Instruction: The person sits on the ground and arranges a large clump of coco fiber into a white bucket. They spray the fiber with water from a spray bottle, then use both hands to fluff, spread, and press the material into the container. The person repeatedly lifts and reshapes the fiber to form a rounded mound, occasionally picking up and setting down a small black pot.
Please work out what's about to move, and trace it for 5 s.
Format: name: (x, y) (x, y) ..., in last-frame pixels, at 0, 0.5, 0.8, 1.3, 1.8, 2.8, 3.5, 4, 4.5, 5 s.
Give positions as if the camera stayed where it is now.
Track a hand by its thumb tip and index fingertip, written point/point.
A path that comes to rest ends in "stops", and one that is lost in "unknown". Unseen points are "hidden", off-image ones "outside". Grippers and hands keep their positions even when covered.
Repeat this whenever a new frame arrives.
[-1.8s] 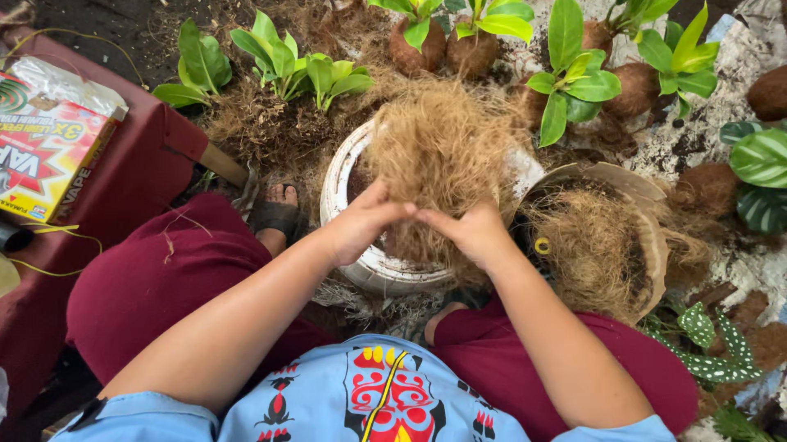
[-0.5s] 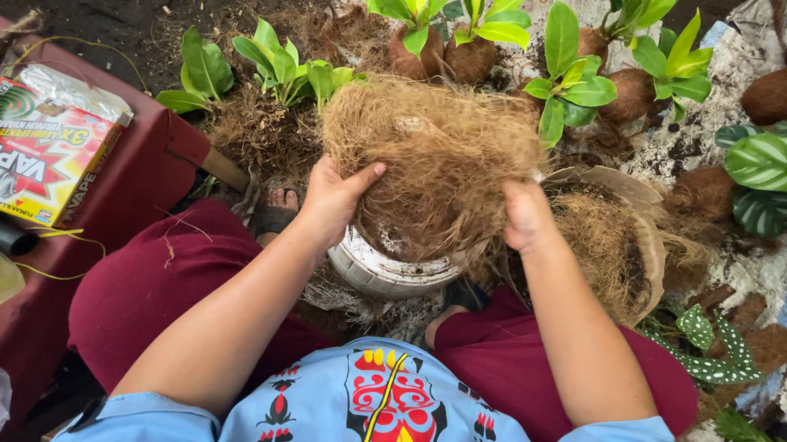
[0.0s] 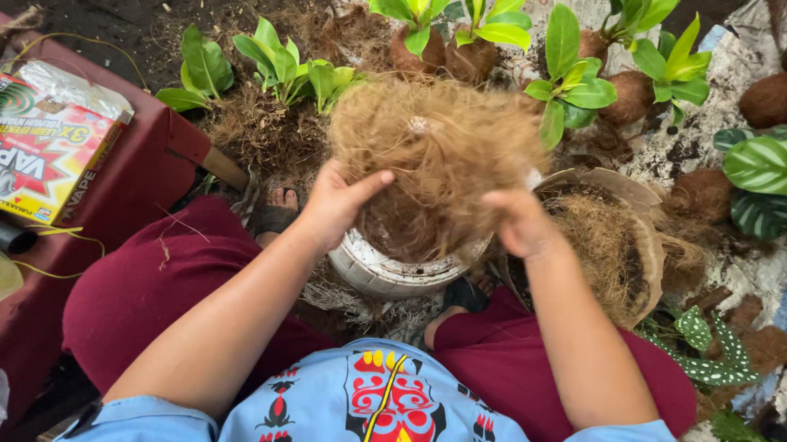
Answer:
large clump of brown coco fiber: (437, 153) (425, 171) (429, 167) (455, 162) (440, 183) (426, 164) (433, 173) (420, 171) (426, 174) (433, 193)
left hand: (388, 179)/(389, 154) (406, 199)/(398, 171) (396, 179)/(389, 147) (391, 185)/(391, 159) (378, 190)/(380, 132) (375, 216)/(371, 197) (394, 255)/(386, 237) (361, 210)/(348, 161) (374, 210)/(364, 179) (382, 176)/(354, 140)
right hand: (488, 196)/(489, 156) (435, 214)/(456, 172) (463, 200)/(467, 153) (485, 196)/(482, 168) (480, 194)/(500, 139) (441, 241)/(432, 224) (418, 257)/(408, 211) (420, 267)/(417, 241) (427, 261)/(405, 235) (482, 177)/(482, 158)

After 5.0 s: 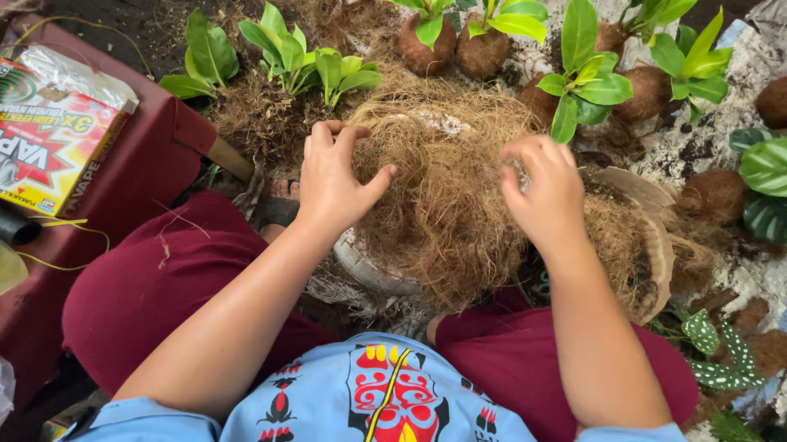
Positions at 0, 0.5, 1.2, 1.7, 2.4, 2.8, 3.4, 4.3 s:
large clump of brown coco fiber: (443, 190) (429, 193) (428, 184) (420, 178) (445, 140) (449, 140) (447, 167) (432, 167)
left hand: (391, 171)/(363, 135) (389, 171)/(382, 127) (393, 167)/(374, 132) (397, 194)/(371, 161) (378, 160)/(385, 122) (428, 212)/(430, 161) (431, 200)/(428, 159) (429, 215)/(411, 158)
right hand: (493, 174)/(494, 155) (457, 160)/(447, 146) (448, 173)/(454, 132) (443, 200)/(467, 151) (510, 159)/(537, 114) (449, 194)/(484, 147) (465, 192)/(476, 153) (524, 177)/(526, 145)

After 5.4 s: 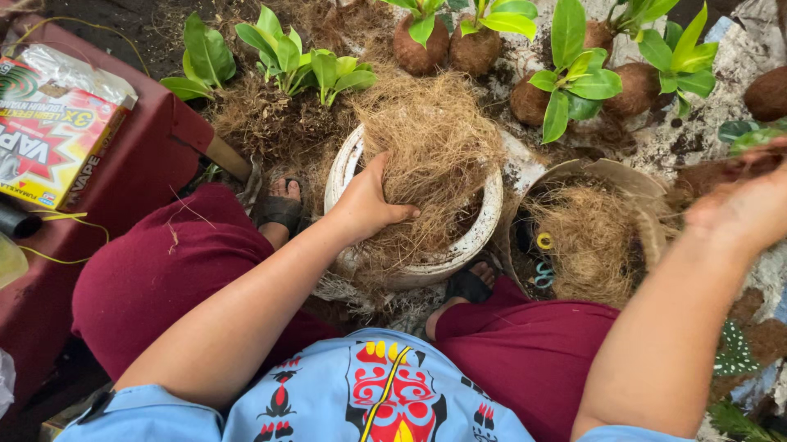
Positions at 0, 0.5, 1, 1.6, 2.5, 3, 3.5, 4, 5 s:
large clump of brown coco fiber: (424, 160) (425, 154) (413, 158) (441, 150) (442, 151) (428, 170) (429, 149) (418, 164) (435, 145)
left hand: (416, 215)/(386, 151) (416, 207)/(390, 145) (411, 179)/(393, 144) (360, 131)/(357, 115) (406, 178)/(387, 133) (414, 180)/(409, 150) (387, 166)/(381, 141) (415, 202)/(413, 158) (371, 155)/(374, 137)
right hand: outside/(773, 140) (557, 149)/(562, 123) (441, 198)/(447, 157) (548, 156)/(551, 118) (486, 188)/(497, 145) (476, 179)/(477, 142) (503, 164)/(509, 128) (441, 197)/(443, 165) (505, 171)/(513, 135)

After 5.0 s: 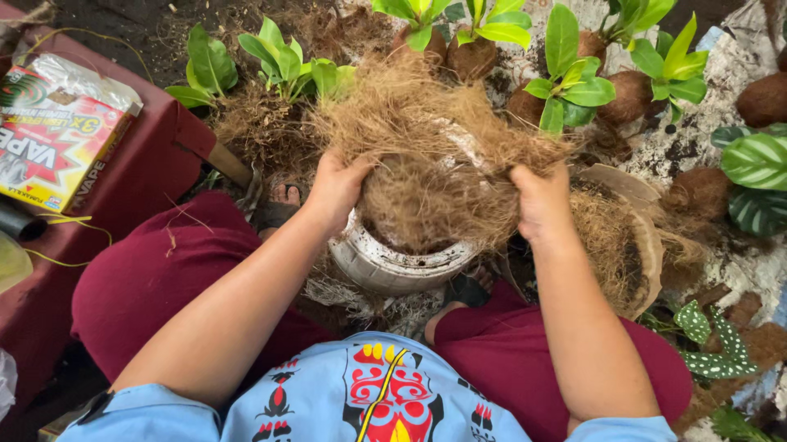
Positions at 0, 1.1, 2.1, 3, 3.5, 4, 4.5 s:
large clump of brown coco fiber: (437, 147) (437, 173) (437, 164) (409, 152) (413, 159) (427, 168) (443, 157)
left hand: (375, 157)/(377, 140) (372, 223)/(357, 179) (387, 156)/(384, 137) (389, 166)/(382, 167) (415, 185)/(410, 160) (391, 177)/(389, 166) (408, 172)/(409, 165)
right hand: (505, 173)/(513, 138) (493, 171)/(501, 140) (477, 170)/(490, 139) (461, 160)/(487, 140) (448, 184)/(460, 146) (452, 190)/(457, 155) (486, 175)/(490, 147)

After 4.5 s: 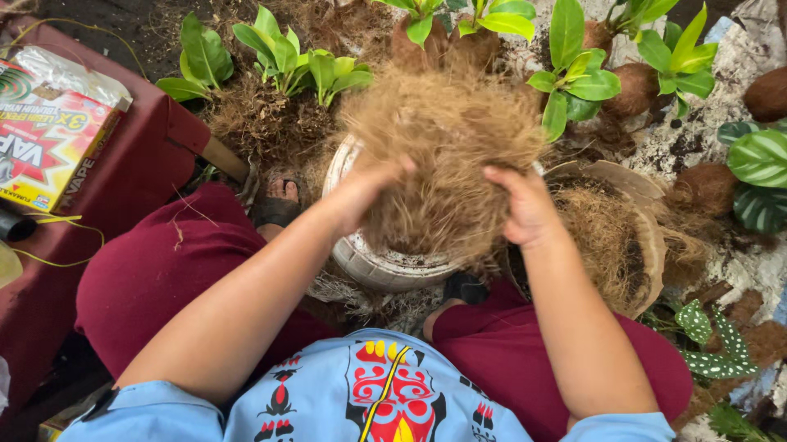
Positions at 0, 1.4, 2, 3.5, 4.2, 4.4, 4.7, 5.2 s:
large clump of brown coco fiber: (443, 153) (441, 157) (424, 154) (421, 169) (423, 159) (428, 160) stops
left hand: (407, 170)/(408, 162) (395, 185)/(386, 141) (375, 134)/(318, 103) (392, 188)/(385, 116) (391, 235)/(404, 143) (399, 232)/(409, 144) (427, 263)/(435, 224) (412, 237)/(421, 229)
right hand: (486, 173)/(491, 144) (479, 181)/(485, 149) (466, 122)/(483, 86) (420, 129)/(417, 102) (420, 245)/(436, 162) (445, 218)/(457, 160) (453, 202)/(450, 181) (446, 184)/(460, 153)

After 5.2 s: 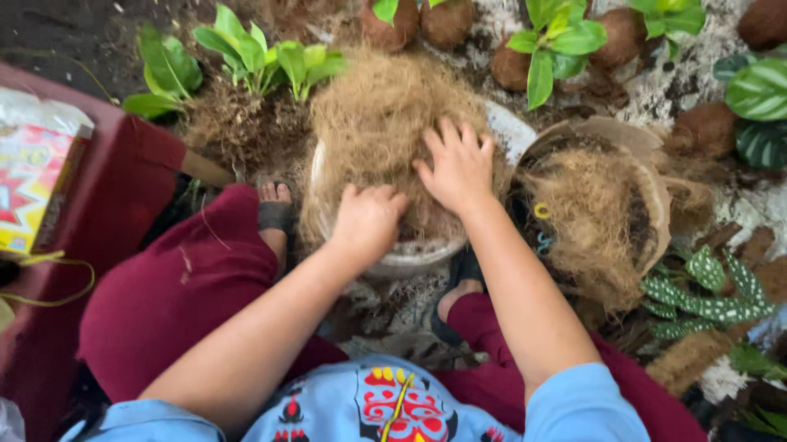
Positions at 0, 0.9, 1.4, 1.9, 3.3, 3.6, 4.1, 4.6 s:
large clump of brown coco fiber: (400, 141) (399, 148) (397, 151) (400, 139) (402, 144) (398, 145) (396, 157) (398, 154)
left hand: (389, 224)/(398, 215) (361, 173)/(363, 124) (356, 174)/(365, 115) (369, 186)/(376, 141) (385, 215)/(378, 147) (383, 209)/(369, 160) (353, 151)/(313, 106) (350, 159)/(331, 136)
right hand: (418, 164)/(429, 130) (387, 165)/(382, 142) (389, 152)/(384, 114) (418, 227)/(412, 188) (423, 173)/(431, 142) (405, 172)/(408, 132) (371, 119)/(373, 74) (361, 148)/(361, 121)

